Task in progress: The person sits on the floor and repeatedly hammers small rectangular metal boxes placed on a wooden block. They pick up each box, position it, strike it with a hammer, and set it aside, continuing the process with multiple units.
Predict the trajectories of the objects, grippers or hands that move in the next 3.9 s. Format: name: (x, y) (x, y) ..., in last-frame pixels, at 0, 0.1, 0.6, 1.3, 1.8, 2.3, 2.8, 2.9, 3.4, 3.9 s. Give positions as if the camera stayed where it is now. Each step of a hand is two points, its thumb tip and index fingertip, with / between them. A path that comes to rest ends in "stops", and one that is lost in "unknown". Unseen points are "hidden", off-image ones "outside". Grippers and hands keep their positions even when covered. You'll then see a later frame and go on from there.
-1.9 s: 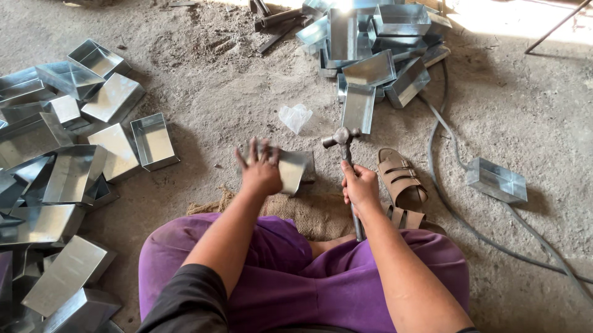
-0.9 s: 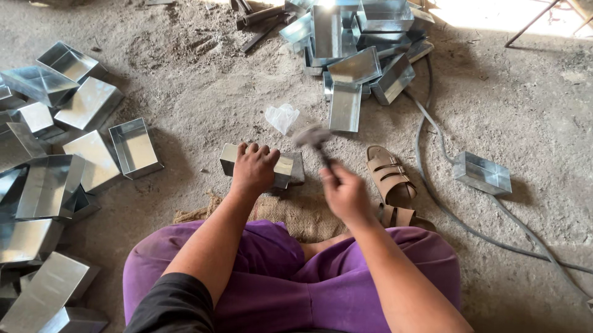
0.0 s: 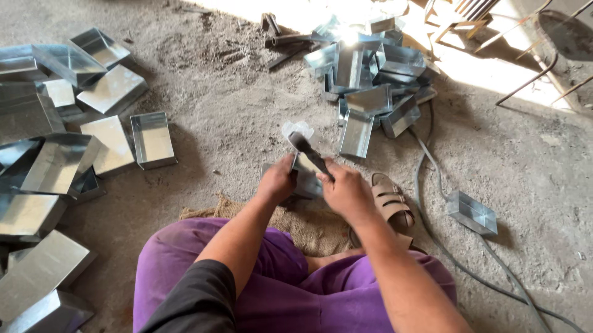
ball-peen hammer: (316, 160) (320, 158) (414, 174) (349, 181) (358, 186) (335, 185) (385, 177) (457, 183) (340, 166) (317, 205)
rectangular sheet-metal box: (307, 176) (306, 177) (284, 171) (277, 179) (282, 179) (276, 175) (271, 188) (266, 185) (264, 183) (296, 181)
left hand: (293, 172)/(292, 158) (294, 171)/(296, 157) (293, 171)/(302, 166) (292, 167)/(294, 165) (290, 211)/(293, 158) (280, 201)/(282, 152) (280, 190)/(269, 165) (278, 180)/(264, 182) (273, 184)/(255, 155) (289, 209)/(294, 142)
right hand: (323, 168)/(323, 160) (328, 174)/(329, 164) (395, 187)/(392, 185) (348, 190)/(349, 192) (351, 193)/(351, 189) (336, 195)/(336, 192) (381, 192)/(377, 189) (426, 202)/(425, 191) (339, 183)/(337, 182) (313, 208)/(315, 205)

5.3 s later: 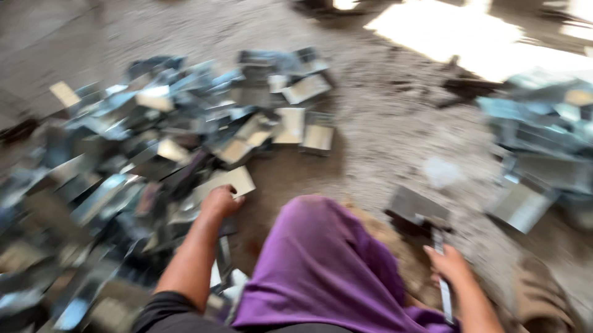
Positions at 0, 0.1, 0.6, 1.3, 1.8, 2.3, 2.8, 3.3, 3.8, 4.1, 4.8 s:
ball-peen hammer: (439, 252) (446, 243) (452, 242) (434, 245) (532, 248) (447, 233) (461, 213) (480, 224) (503, 225) (468, 213) (494, 236)
rectangular sheet-metal box: hidden hidden (218, 213) (346, 156) (392, 191) (399, 193) (402, 199) (409, 204) (385, 199) (384, 198) (405, 193)
left hand: (245, 200)/(235, 191) (234, 199)/(224, 194) (220, 219)/(214, 195) (330, 172)/(332, 168) (389, 215)/(402, 192) (394, 224)/(411, 181) (387, 228)/(414, 189) (395, 229)/(411, 184) (396, 194)/(378, 170) (393, 195)/(376, 170) (409, 220)/(406, 175)
right hand: (426, 247)/(432, 255) (432, 245)/(438, 252) (440, 250)/(443, 252) (426, 248)/(429, 254) (505, 247)/(511, 248) (449, 243)/(456, 231) (462, 230)/(468, 220) (474, 234)/(479, 231) (486, 230)/(484, 228) (459, 225)/(462, 219) (480, 239)/(476, 241)

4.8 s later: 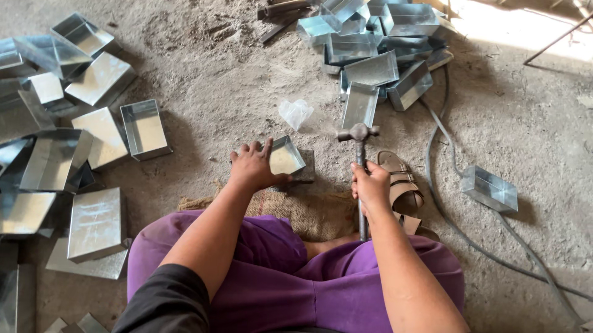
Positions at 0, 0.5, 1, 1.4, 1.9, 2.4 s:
ball-peen hammer: (360, 157) (360, 163) (366, 154) (460, 170) (351, 95) (307, 135)
rectangular sheet-metal box: (272, 162) (274, 168) (296, 153) (303, 160) stops
left hand: (292, 181)/(269, 136) (285, 164)/(263, 140) (273, 158)/(269, 140) (279, 159)/(280, 145) stops
right hand: (352, 165)/(350, 169) (353, 170)/(354, 177) (361, 172)/(363, 173) (473, 153)/(461, 145) (336, 138)/(336, 131) (311, 157)/(311, 143)

